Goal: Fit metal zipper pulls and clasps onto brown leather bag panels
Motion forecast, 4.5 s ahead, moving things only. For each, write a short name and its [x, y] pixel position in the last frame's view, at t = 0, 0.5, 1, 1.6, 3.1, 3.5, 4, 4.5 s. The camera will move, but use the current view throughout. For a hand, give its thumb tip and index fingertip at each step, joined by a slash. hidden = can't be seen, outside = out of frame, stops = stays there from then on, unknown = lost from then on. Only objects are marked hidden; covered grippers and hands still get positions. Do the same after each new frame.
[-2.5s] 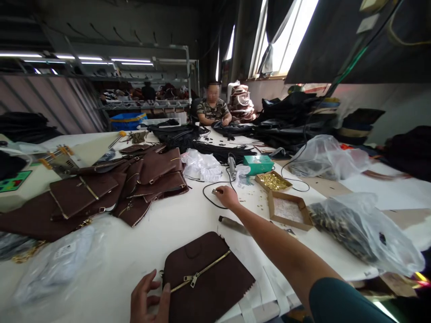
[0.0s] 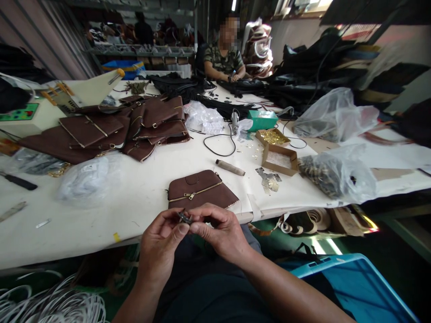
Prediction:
brown leather zippered bag: [200, 191] [200, 191] [200, 191] [200, 191] [200, 191] [197, 201] [197, 201] [197, 208]
gold metal lock clasp: [185, 217] [193, 216] [194, 215] [195, 209] [203, 209] [198, 188] [197, 185] [201, 183]
left hand: [185, 222]/[181, 211] [184, 216]/[181, 209] [189, 211]/[184, 208] [189, 205]/[184, 203] [200, 211]/[198, 212] [186, 184]/[183, 177] [186, 183]/[185, 177] [189, 187]/[195, 180]
right hand: [191, 227]/[189, 213] [200, 205]/[195, 210] [201, 204]/[197, 212] [200, 223]/[202, 198] [205, 209]/[207, 212] [201, 186]/[204, 191] stops

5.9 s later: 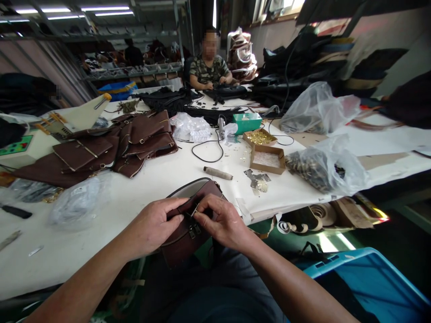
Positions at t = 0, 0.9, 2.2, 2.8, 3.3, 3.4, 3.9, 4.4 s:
brown leather zippered bag: [190, 226] [192, 242] [193, 234] [189, 217] [180, 219] [181, 225] [170, 258] [165, 235]
gold metal lock clasp: [194, 213] [199, 212] [201, 210] [188, 221] [177, 224] [180, 225] [169, 211] [167, 203]
left hand: [184, 215]/[194, 197] [191, 221]/[200, 206] [193, 225]/[195, 206] [185, 220]/[186, 215] [178, 221]/[179, 219] [177, 223]/[181, 218] [167, 214]/[172, 208] [161, 210]/[170, 200]
right hand: [195, 215]/[199, 218] [199, 215]/[203, 217] [190, 219]/[203, 218] [192, 216]/[187, 215] [184, 216]/[181, 219] [184, 216]/[180, 218] [177, 213]/[180, 210] [167, 204]/[174, 207]

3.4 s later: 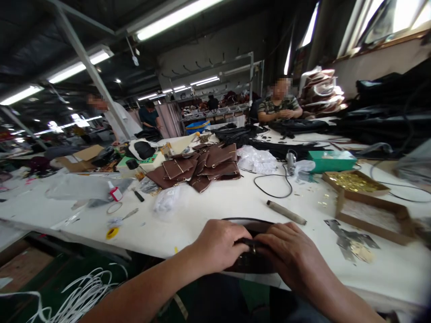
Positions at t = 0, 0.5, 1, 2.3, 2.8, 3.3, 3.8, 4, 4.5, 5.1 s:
brown leather zippered bag: [251, 249] [240, 275] [232, 252] [243, 264] [242, 267] [231, 271] [233, 245] [237, 229] [236, 240] [230, 257]
gold metal lock clasp: [253, 248] [242, 231] [237, 224] [235, 235] [233, 235] [228, 230] [233, 231] [234, 229] hidden hidden
left hand: [246, 245]/[250, 242] [241, 233]/[241, 230] [233, 228]/[239, 222] [236, 242]/[239, 228] [237, 241]/[238, 229] [230, 241]/[236, 231] [232, 235]/[233, 223] [226, 233]/[232, 221] [238, 287]/[250, 248] outside/[254, 294]
right hand: [257, 241]/[253, 241] [250, 235]/[253, 233] [237, 224]/[241, 229] [236, 236]/[238, 248] [236, 235]/[238, 250] [231, 232]/[232, 247] [233, 229]/[237, 239] [233, 232]/[236, 236] [236, 257]/[240, 250] [258, 282]/[262, 279]

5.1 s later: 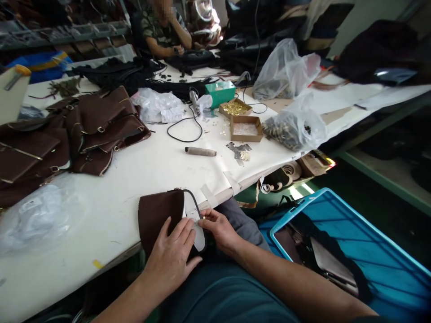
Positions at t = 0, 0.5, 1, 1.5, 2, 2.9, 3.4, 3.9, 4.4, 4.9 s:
cylindrical tape-wrapped hand tool: [201, 152] [201, 152] [201, 152] [201, 152] [201, 152] [201, 152] [201, 152] [201, 152] [202, 162] [188, 197]
small metal backing plate: hidden hidden hidden [246, 156] [192, 214] stops
left hand: [203, 254]/[198, 230] [200, 246]/[194, 225] [202, 243]/[198, 216] [201, 243]/[196, 218] [201, 248]/[191, 218] stops
right hand: [198, 222]/[201, 215] [197, 218]/[204, 214] [222, 193]/[223, 194] [248, 157]/[250, 155] [192, 212]/[195, 212] [193, 215]/[194, 215] [193, 213]/[192, 211] [194, 173]/[193, 166] [194, 150]/[191, 151] [168, 173]/[183, 185]

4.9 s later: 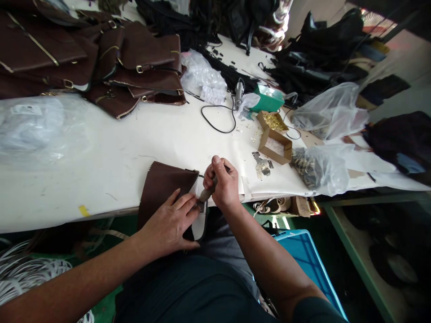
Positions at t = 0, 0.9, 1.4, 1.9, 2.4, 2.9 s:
brown leather zippered bag: [170, 197] [170, 198] [171, 200] [223, 244] [214, 233] [213, 225]
cylindrical tape-wrapped hand tool: [209, 187] [215, 200] [211, 216] [230, 204] [217, 193] [217, 191]
small metal backing plate: [201, 205] [200, 208] [201, 208] [224, 226] [208, 214] [197, 207]
left hand: [200, 243]/[201, 210] [198, 243]/[203, 206] [199, 244]/[201, 210] [208, 220]/[203, 210] [208, 222]/[206, 230] [204, 208]/[205, 213]
right hand: [214, 155]/[216, 173] [206, 193]/[211, 208] [205, 217]/[209, 222] [242, 228]/[233, 226] [211, 181]/[211, 192] [229, 170]/[223, 184]

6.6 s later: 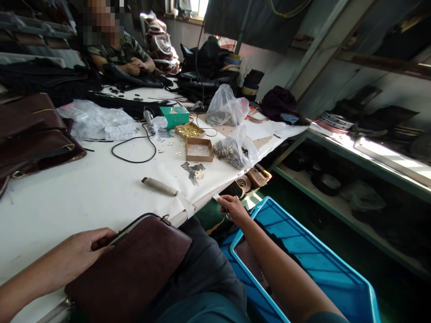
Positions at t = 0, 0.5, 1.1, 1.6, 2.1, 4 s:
brown leather zippered bag: hidden [132, 273] [122, 283] [121, 283] [121, 283] [123, 290]
curly strip of paper-backed tape: [218, 200] [208, 197] [181, 226] [186, 228] [189, 228] [198, 224]
right hand: [218, 198]/[220, 202] [210, 195]/[214, 198] [132, 245]/[134, 247] [128, 246]/[130, 246] [131, 244]/[134, 243] [140, 251]/[141, 247]

